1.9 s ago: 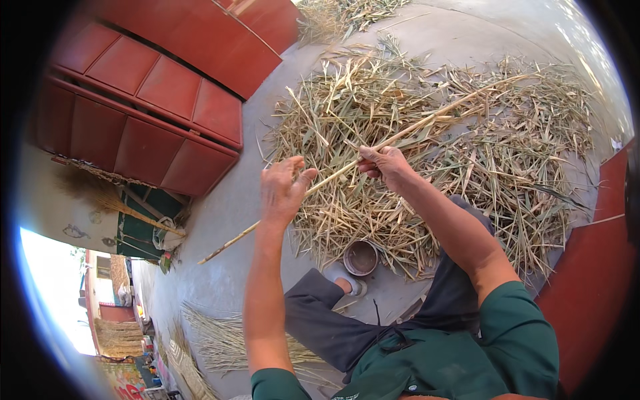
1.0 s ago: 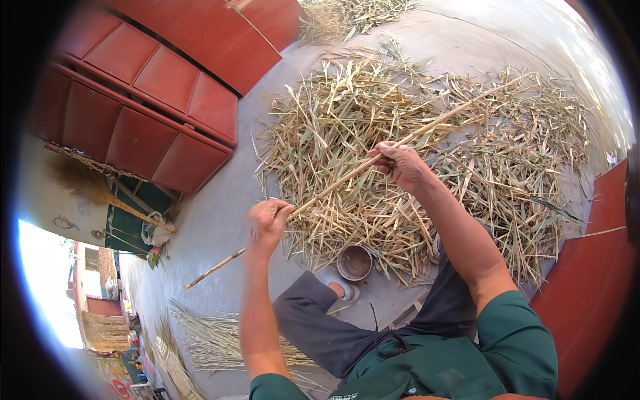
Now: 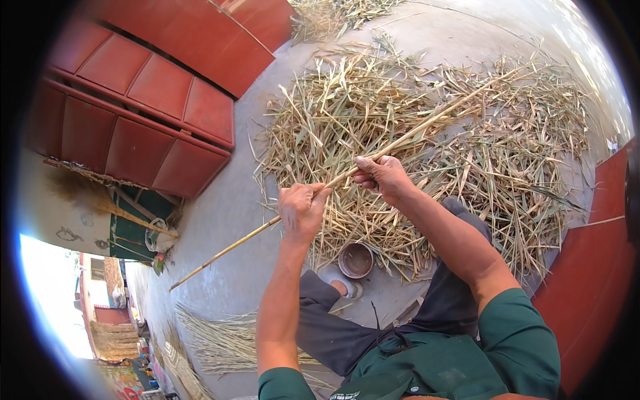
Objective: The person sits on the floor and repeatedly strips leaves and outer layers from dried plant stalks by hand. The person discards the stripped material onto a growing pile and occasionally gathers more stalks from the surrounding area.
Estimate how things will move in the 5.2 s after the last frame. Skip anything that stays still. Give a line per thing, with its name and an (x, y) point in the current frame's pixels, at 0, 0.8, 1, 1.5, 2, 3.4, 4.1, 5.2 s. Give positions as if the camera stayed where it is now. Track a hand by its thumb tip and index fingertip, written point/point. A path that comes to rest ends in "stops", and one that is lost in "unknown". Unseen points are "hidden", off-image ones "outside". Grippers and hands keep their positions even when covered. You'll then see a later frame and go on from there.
long dried reed stalk: (348, 174) (355, 166) (357, 164) (347, 170) (347, 170) (351, 168) (352, 170) (345, 176)
left hand: (328, 191)/(322, 186) (313, 200)/(308, 197) (274, 188)/(273, 189) (335, 188)/(326, 183) (316, 202)/(308, 193) (287, 176)/(267, 169) (331, 197)/(327, 193) (318, 200)/(316, 199)
right hand: (359, 156)/(357, 167) (364, 149)/(363, 156) (366, 150)/(364, 153) (358, 157)/(356, 158) stops

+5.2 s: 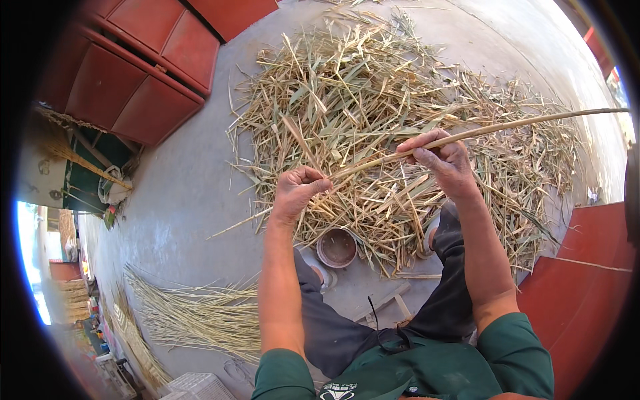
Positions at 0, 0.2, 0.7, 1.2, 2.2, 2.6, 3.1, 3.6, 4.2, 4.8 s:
long dried reed stalk: (378, 162) (388, 155) (378, 164) (377, 161) (371, 154) (359, 158) (368, 154) (367, 160) (362, 161) (363, 165)
left hand: (328, 182)/(324, 179) (293, 161)/(291, 162) (327, 180)/(319, 175) (303, 172)/(301, 176) (343, 177)/(337, 171) (346, 173)/(339, 164) (330, 176)/(326, 171) (260, 159)/(257, 160) (333, 186)/(328, 181) (338, 181)/(333, 175)
right hand: (416, 149)/(411, 145) (430, 136)/(425, 134) (421, 131)/(419, 133) (420, 129)/(416, 130) (393, 136)/(390, 140) (380, 143)/(376, 149) (404, 132)/(399, 139) (403, 135)/(399, 139) (391, 136)/(386, 143) (390, 146)/(386, 147)

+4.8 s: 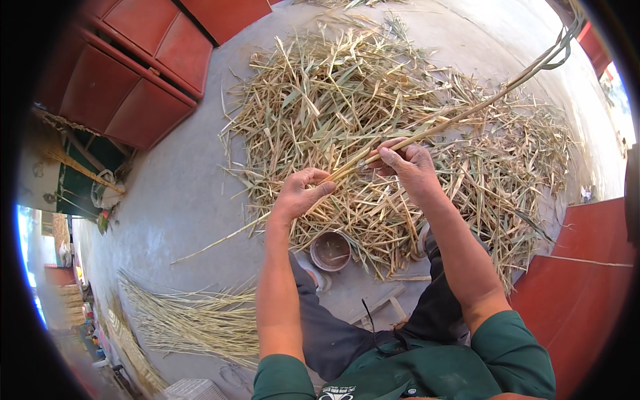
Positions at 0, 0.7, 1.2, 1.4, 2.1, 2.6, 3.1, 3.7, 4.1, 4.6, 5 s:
left hand: (331, 184)/(326, 178) (273, 165)/(264, 164) (316, 185)/(312, 180) (341, 182)/(334, 172) (325, 184)/(320, 179) (302, 167)/(289, 160) (317, 195)/(310, 192) (331, 180)/(328, 179) (302, 170)/(291, 164) (318, 187)/(313, 183) (340, 177)/(331, 173)
right hand: (383, 148)/(378, 149) (393, 143)/(388, 143) (390, 134)/(387, 138) (374, 147)/(371, 150) (387, 139)/(383, 143) (378, 147)/(375, 153) (391, 136)/(386, 141) (386, 141)/(380, 147) (391, 143)/(386, 152) (401, 129)/(395, 139) (366, 152)/(360, 158)

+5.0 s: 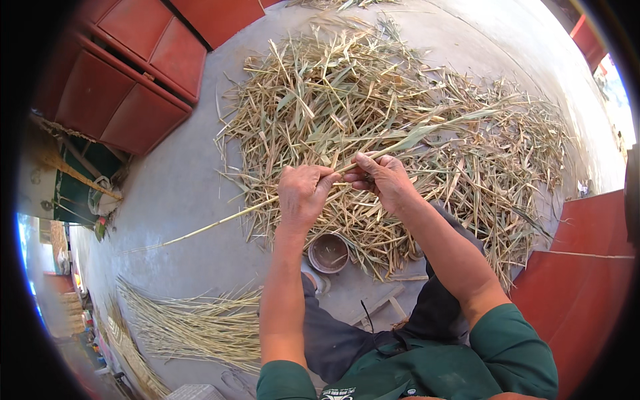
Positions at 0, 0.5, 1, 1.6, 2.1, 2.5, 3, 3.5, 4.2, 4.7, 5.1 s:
long dried reed stalk: (342, 171) (336, 174) (340, 172) (341, 171) (348, 176) (357, 173) (350, 178) (346, 171) (341, 170) (338, 185) (345, 176)
left hand: (336, 179)/(327, 174) (318, 193)/(312, 186) (319, 181)/(312, 181) (317, 188)/(310, 183) (348, 185)/(346, 187) (355, 180)/(353, 181) (285, 162)/(287, 167) (340, 178)/(328, 168) (334, 182)/(329, 177) (294, 163)/(284, 160) (343, 184)/(338, 180)
right hand: (362, 153)/(356, 159) (368, 149)/(364, 151) (368, 150)/(365, 155) (378, 143)/(376, 145) (372, 146)/(366, 152) (381, 143)/(377, 149) (387, 149)/(381, 154) (376, 144)/(371, 157) (371, 149)/(368, 150) (379, 151)/(376, 151) (373, 151)/(371, 150)

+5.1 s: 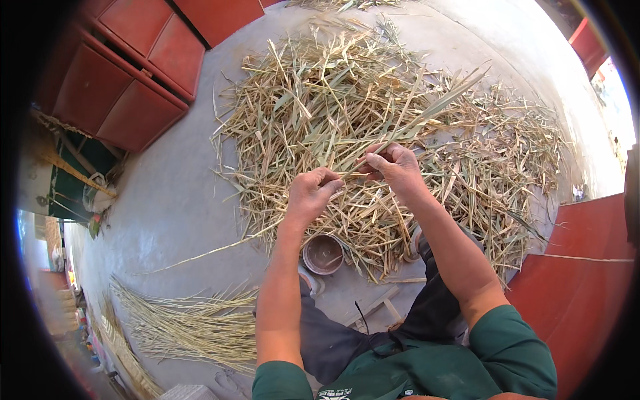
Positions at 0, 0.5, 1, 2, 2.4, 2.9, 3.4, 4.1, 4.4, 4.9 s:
long dried reed stalk: (342, 177) (355, 172) (343, 182) (346, 179) (336, 192) (327, 192) (322, 210) (216, 329) hidden hidden
left hand: (339, 185)/(334, 182) (356, 177)/(354, 175) (333, 173)/(321, 163) (353, 179)/(348, 177) (307, 165)/(296, 158) (326, 198)/(324, 196) (323, 205)/(319, 204) (255, 305)/(247, 304) (262, 351)/(257, 350) (247, 337)/(236, 330)
right hand: (370, 153)/(369, 151) (374, 154)/(370, 155) (377, 149)/(373, 157) (366, 159)/(365, 160) (377, 155)/(375, 154) (374, 151)/(373, 149) (364, 169)/(368, 163) (424, 124)/(421, 121) (439, 127)/(436, 128) (491, 191)/(488, 193)

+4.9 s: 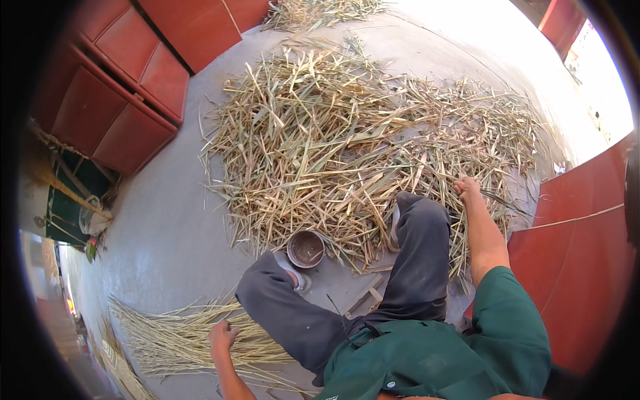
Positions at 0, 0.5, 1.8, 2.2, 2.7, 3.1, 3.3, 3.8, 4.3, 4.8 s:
bunch of dry reed leaves: hidden hidden (374, 156) (384, 166) (377, 176) stops
long dried reed stalk: hidden hidden hidden hidden hidden hidden hidden hidden (397, 142) (388, 127)
left hand: (238, 333)/(228, 327) (312, 230)/(308, 216) (303, 232)/(301, 225) (305, 234)/(299, 227) (306, 239)/(303, 229) (312, 234)/(312, 226) (313, 231)/(315, 224) (312, 232)/(307, 226) (304, 238)/(300, 234) (310, 214)/(301, 195)
right hand: (461, 175)/(458, 177) (382, 148)/(388, 158) (378, 149)/(378, 147) (399, 163)/(398, 159) (393, 175)/(391, 170) (398, 158)/(399, 158) (393, 152)/(392, 148) (387, 145)/(382, 132) (397, 150)/(396, 145) (386, 129)/(388, 127)

